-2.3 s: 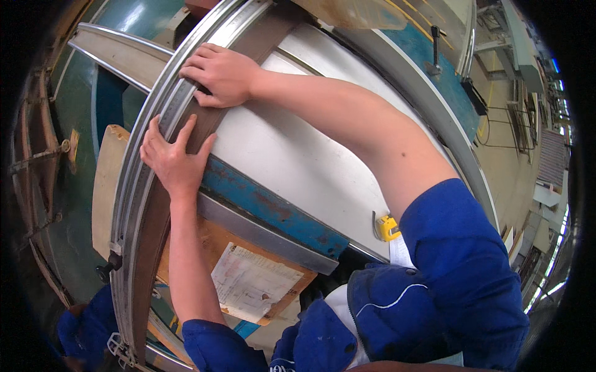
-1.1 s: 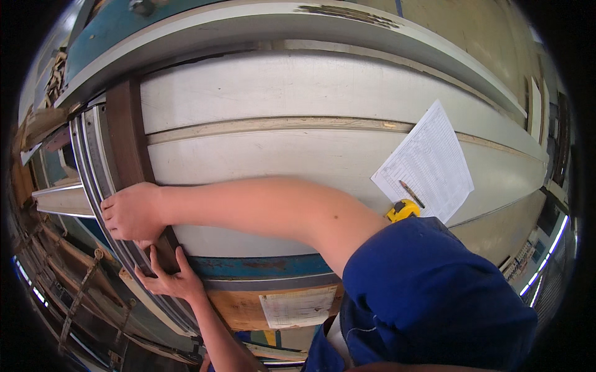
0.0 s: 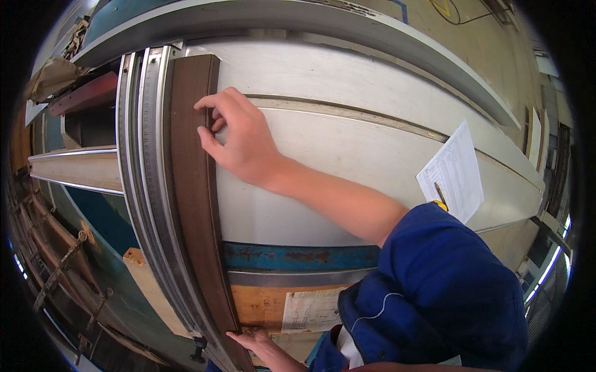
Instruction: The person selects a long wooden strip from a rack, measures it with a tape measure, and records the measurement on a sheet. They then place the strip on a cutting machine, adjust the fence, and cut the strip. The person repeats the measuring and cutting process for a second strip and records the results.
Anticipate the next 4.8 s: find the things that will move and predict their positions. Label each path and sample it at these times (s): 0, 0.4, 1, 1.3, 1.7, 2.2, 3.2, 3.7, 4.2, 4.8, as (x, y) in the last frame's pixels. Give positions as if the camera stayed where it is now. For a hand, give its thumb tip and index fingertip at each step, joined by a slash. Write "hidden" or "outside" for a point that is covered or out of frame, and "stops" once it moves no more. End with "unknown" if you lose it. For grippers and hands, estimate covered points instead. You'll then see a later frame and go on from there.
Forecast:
long dark brown wooden strip: (207, 265) (204, 251) (208, 281) (217, 317) (242, 322) (235, 358) (245, 361) (257, 333) (276, 343) (276, 343)
left hand: (224, 331)/(234, 319) (225, 341)/(234, 335) (225, 335)/(228, 321) (231, 333)/(232, 321) (243, 349)/(241, 336) outside (242, 363)/(236, 356) (252, 329)/(246, 320) (294, 340)/(285, 345) (366, 302)/(345, 313)
right hand: (205, 132)/(203, 112) (215, 112)/(229, 65) (208, 116)/(219, 76) (213, 98)/(219, 56) (248, 73)/(256, 35) unknown

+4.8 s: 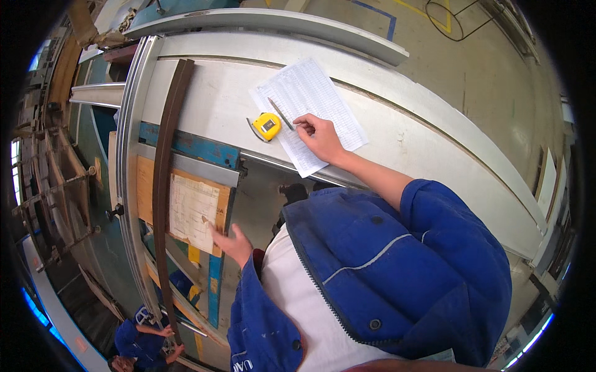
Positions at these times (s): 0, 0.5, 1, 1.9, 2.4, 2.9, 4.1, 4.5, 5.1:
green pencil: (280, 113) (280, 113) (280, 113) (280, 113) (280, 113) (282, 120) hidden (362, 192) (348, 141)
left hand: (233, 226)/(209, 223) (229, 230)/(204, 229) (198, 216)/(167, 219) (232, 215)/(209, 208) (224, 217)/(212, 214) stops
right hand: (300, 130)/(296, 123) (328, 95)/(323, 96) (351, 95)/(346, 95) (349, 103)/(346, 104) (346, 96)/(343, 97) (277, 109)/(270, 108) (372, 175)/(347, 181) (346, 181)/(328, 186) (336, 138)/(336, 132)

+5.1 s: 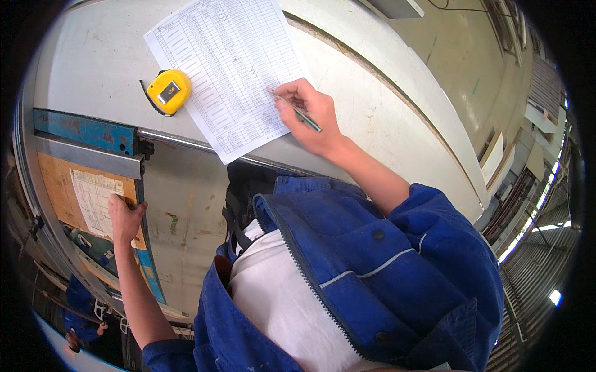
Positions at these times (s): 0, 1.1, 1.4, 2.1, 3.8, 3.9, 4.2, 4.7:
green pencil: (296, 112) (292, 127) stops
right hand: (278, 105)/(279, 94) (272, 120)/(273, 115) stops

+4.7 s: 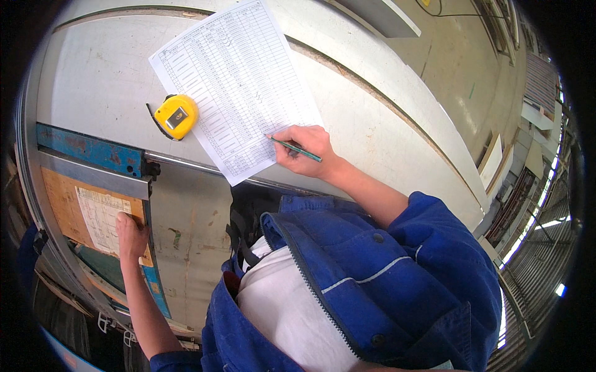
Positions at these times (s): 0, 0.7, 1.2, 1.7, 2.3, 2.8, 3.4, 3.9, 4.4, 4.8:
green pencil: (295, 149) (245, 131) (251, 149) (292, 82) (290, 84) (290, 84) (291, 83) (276, 86) (276, 83) (303, 77)
right hand: (275, 146)/(276, 140) (233, 134)/(226, 124) (239, 153)/(233, 143) (272, 81)/(272, 72) (272, 81)/(271, 76) (269, 84)/(270, 76) (271, 81)/(270, 75) (258, 89)/(256, 81) (257, 86)/(255, 77) (281, 78)/(276, 66)

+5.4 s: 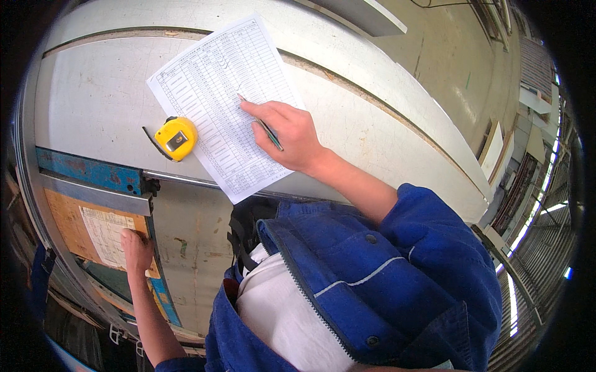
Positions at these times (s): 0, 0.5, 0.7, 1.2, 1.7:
green pencil: (262, 124) (254, 139) (249, 135) stops
right hand: (256, 128)/(246, 111) (257, 158)/(241, 134) (256, 164)/(238, 140) (257, 171)/(241, 157) (246, 223)/(248, 222)

